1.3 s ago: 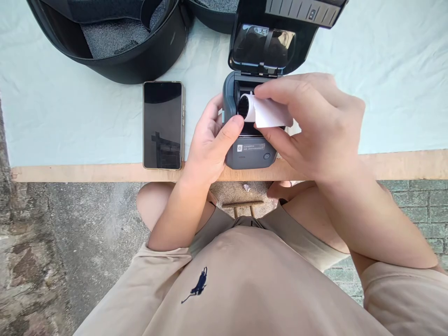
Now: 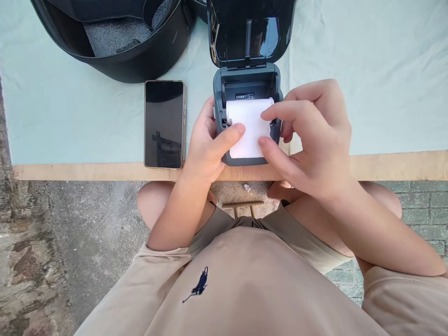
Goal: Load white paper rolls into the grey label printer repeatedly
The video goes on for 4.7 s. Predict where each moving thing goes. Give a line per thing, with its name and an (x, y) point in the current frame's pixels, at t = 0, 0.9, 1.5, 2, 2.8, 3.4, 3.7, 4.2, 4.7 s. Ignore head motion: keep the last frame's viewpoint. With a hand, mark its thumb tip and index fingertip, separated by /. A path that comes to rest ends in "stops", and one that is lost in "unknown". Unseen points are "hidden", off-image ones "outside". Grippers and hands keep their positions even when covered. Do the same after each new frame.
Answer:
grey label printer: (248, 117) (261, 122) (256, 124) (258, 125) (257, 123) (260, 124) (262, 125) (256, 125) (255, 123)
white paper roll with wide black core: (250, 119) (259, 130) (247, 163) (250, 164) (252, 159) (260, 124) (261, 127) (332, 60) (411, 63)
left hand: (242, 125)/(236, 97) (258, 147)/(250, 102) (236, 120)/(245, 103) (246, 121)/(250, 103) (220, 102)/(244, 106) (227, 103)/(257, 99) (241, 111)/(259, 97) (225, 101)/(253, 99) (221, 102)/(252, 96)
right hand: (267, 139)/(262, 121) (318, 69)/(298, 28) (274, 141)/(272, 92) (268, 147)/(263, 106) (268, 148)/(262, 86) unknown

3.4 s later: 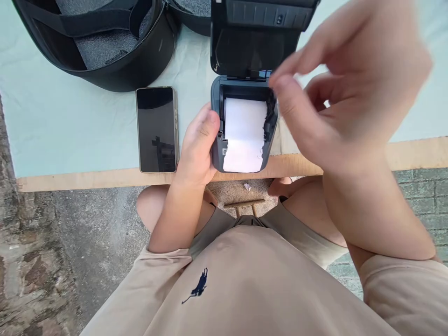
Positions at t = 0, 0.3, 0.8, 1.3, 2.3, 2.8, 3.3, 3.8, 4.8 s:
grey label printer: (244, 123) (246, 125) (242, 125) (241, 122) (241, 122) (241, 123) (241, 121) (240, 123) (234, 121)
white paper roll with wide black core: (245, 123) (250, 126) (303, 58) (387, 53) hidden hidden hidden (340, 74) (340, 74)
white paper roll with narrow core: (286, 96) (286, 96) (286, 96) (286, 96) (287, 97) hidden hidden (239, 100) (227, 120)
left hand: (210, 106)/(239, 99) (222, 113)/(242, 97) (208, 104)/(237, 99) (205, 105)/(236, 97) (213, 102)/(239, 97) (210, 104)/(236, 94) (213, 103)/(238, 94) (217, 109)/(235, 97) (220, 114)/(227, 104)

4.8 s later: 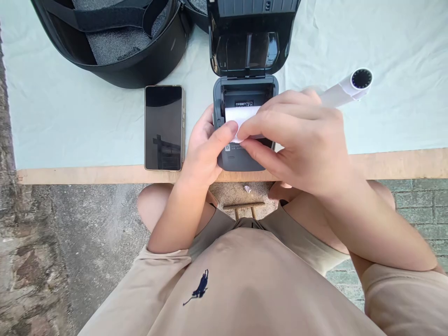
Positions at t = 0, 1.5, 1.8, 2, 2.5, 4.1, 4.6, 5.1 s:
grey label printer: (246, 123) (251, 124) (253, 123) (252, 123) (250, 127) (255, 127) stops
white paper roll with narrow core: (244, 121) (253, 130) (256, 158) (254, 157) (250, 163) (256, 125) (262, 133) (267, 123)
left hand: (233, 115)/(240, 106) (256, 145)/(243, 106) (257, 154)/(237, 91) (253, 152)/(237, 93) (240, 117)/(246, 101) (229, 109)/(253, 95) (237, 121)/(251, 94) (235, 115)/(247, 91)
right hand: (249, 137)/(246, 142) (293, 98)/(326, 14) (271, 117)/(263, 83) (265, 122)/(273, 69) (255, 142)/(262, 76) unknown

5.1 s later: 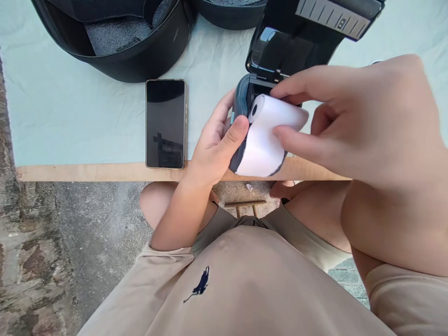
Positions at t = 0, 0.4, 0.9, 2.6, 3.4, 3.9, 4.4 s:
grey label printer: (262, 125) (253, 118) (255, 118) (257, 120) (253, 120) (253, 118) (265, 125)
white paper roll with wide black core: (389, 71) (389, 71) (389, 71) hidden (249, 118) (255, 122) (268, 133)
white paper roll with narrow core: (276, 119) (359, 79) (306, 104) hidden hidden hidden (308, 102)
left hand: (243, 110)/(254, 84) (223, 94)/(248, 79) (225, 97)/(248, 79) (232, 102)/(248, 85) (223, 100)/(242, 87) (256, 138)/(243, 94) (266, 150)/(255, 97)
right hand: (285, 128)/(277, 105) (343, 84)/(339, 81) (285, 124)/(300, 101) unknown

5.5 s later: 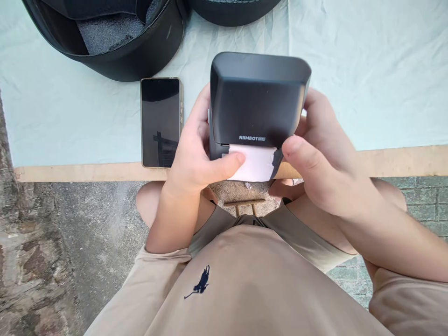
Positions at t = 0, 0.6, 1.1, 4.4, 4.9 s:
grey label printer: (256, 117) (253, 134) (248, 134) stops
white paper roll with wide black core: (252, 162) (252, 174) (246, 173) (244, 167) (242, 168)
left hand: (246, 163)/(236, 106) (199, 138)/(203, 82) (175, 144)/(128, 90) (148, 129)/(132, 102) (153, 135)/(133, 102)
right hand: (277, 148)/(266, 112) (256, 146)/(242, 130) (251, 141)/(246, 132) (251, 140)/(241, 127) unknown

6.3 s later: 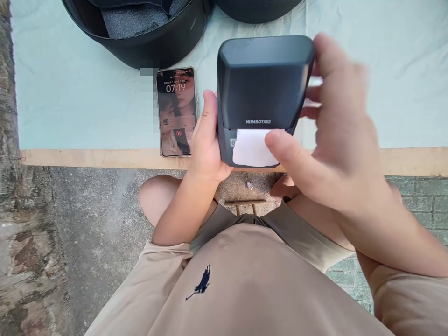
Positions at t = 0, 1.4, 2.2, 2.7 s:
grey label printer: (262, 103) (269, 114) (265, 116) (264, 114)
white paper roll with wide black core: (255, 147) (269, 110) (348, 77) (396, 57)
left hand: (207, 85)/(259, 72) (238, 94)/(262, 95) (235, 94)/(266, 94) (227, 93)/(264, 93)
right hand: (270, 132)/(281, 52) (287, 98)/(283, 90) unknown

